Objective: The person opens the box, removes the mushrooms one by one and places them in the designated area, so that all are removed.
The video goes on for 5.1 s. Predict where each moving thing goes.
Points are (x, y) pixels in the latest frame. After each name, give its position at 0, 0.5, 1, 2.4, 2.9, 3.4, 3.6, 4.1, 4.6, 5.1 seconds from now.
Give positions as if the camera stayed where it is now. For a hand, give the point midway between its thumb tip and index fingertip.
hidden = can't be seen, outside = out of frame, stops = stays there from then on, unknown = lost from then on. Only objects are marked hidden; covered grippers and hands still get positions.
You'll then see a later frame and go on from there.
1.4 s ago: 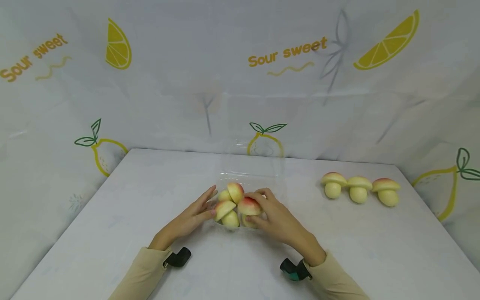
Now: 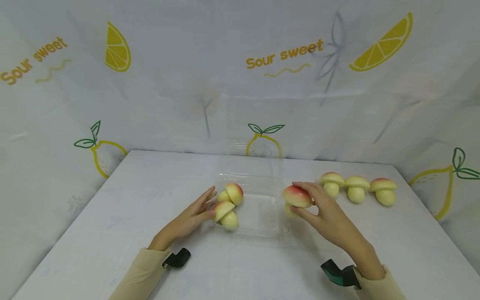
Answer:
yellow toy mushroom with red-tipped cap: (295, 200) (308, 200) (316, 203) (336, 207) stops
right hand: (298, 197) (310, 196) (323, 197) (342, 201) (344, 201) (344, 200) (343, 201) (344, 199) (345, 197) (341, 196)

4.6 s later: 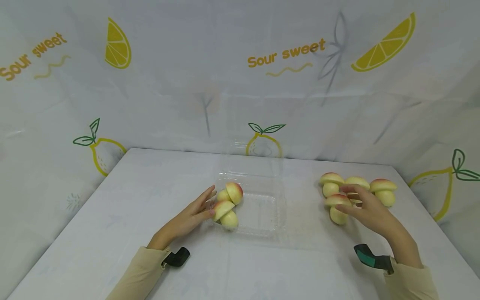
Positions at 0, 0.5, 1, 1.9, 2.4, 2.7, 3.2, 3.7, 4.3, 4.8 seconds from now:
right hand: (344, 197) (341, 196) (329, 197) (304, 203) (285, 206) (269, 208) (250, 211) (237, 213) (229, 214) (228, 215)

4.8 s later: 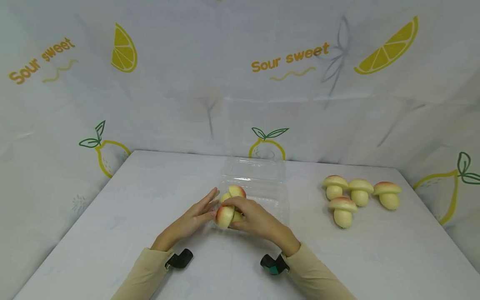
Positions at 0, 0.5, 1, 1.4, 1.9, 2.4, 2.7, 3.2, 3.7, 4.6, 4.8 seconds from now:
yellow toy mushroom with red-tipped cap: (228, 217) (237, 219) (249, 218) (251, 216) (254, 211) (263, 207) (270, 205) (286, 204) (302, 206) (349, 199) (355, 199)
right hand: (232, 218) (239, 218) (253, 219) (255, 217) (259, 210) (267, 206) (275, 204) (290, 203) (306, 205) (356, 196) (362, 197)

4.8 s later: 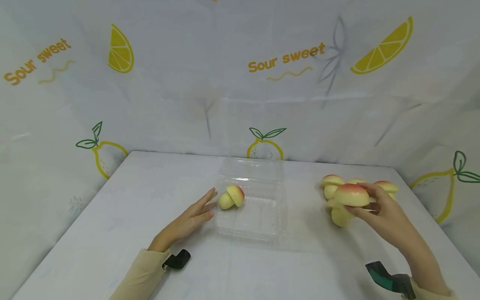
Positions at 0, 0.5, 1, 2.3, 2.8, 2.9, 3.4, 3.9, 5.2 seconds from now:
yellow toy mushroom with red-tipped cap: (352, 198) (370, 200) (376, 204) (368, 212) stops
right hand: (359, 196) (377, 197) (382, 201) (380, 207) (381, 207) (381, 207) (384, 204) (380, 201) (356, 200)

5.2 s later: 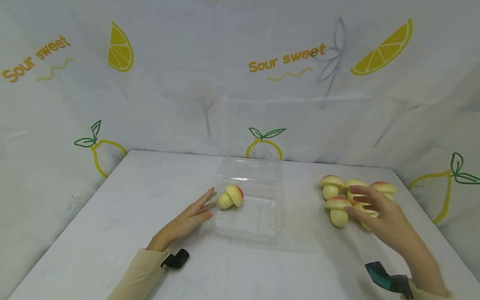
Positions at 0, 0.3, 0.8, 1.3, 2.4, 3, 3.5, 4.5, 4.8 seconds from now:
right hand: (354, 200) (345, 202) (334, 204) (315, 208) (275, 203) (260, 202) (250, 201) (239, 201) (236, 204)

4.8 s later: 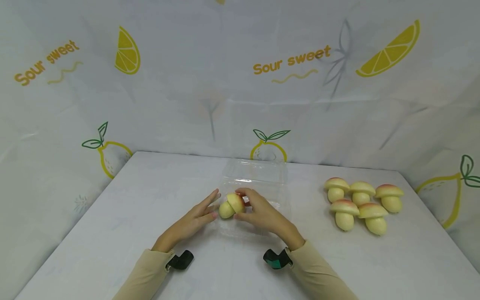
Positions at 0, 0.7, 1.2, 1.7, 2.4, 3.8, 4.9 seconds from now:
yellow toy mushroom with red-tipped cap: (232, 206) (234, 216) (239, 219) (240, 218) (248, 212) (290, 202) (322, 202)
right hand: (240, 206) (241, 212) (241, 215) (241, 215) (250, 208) (292, 198) (324, 198)

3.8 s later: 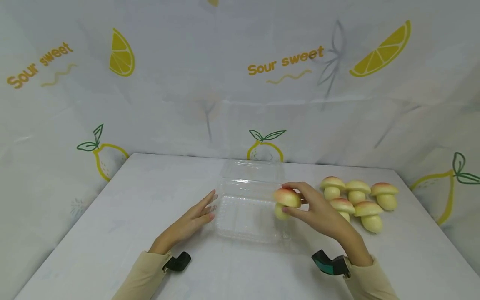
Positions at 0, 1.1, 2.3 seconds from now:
yellow toy mushroom with red-tipped cap: (286, 202) (317, 201) (365, 197)
right hand: (288, 198) (320, 197) (371, 192)

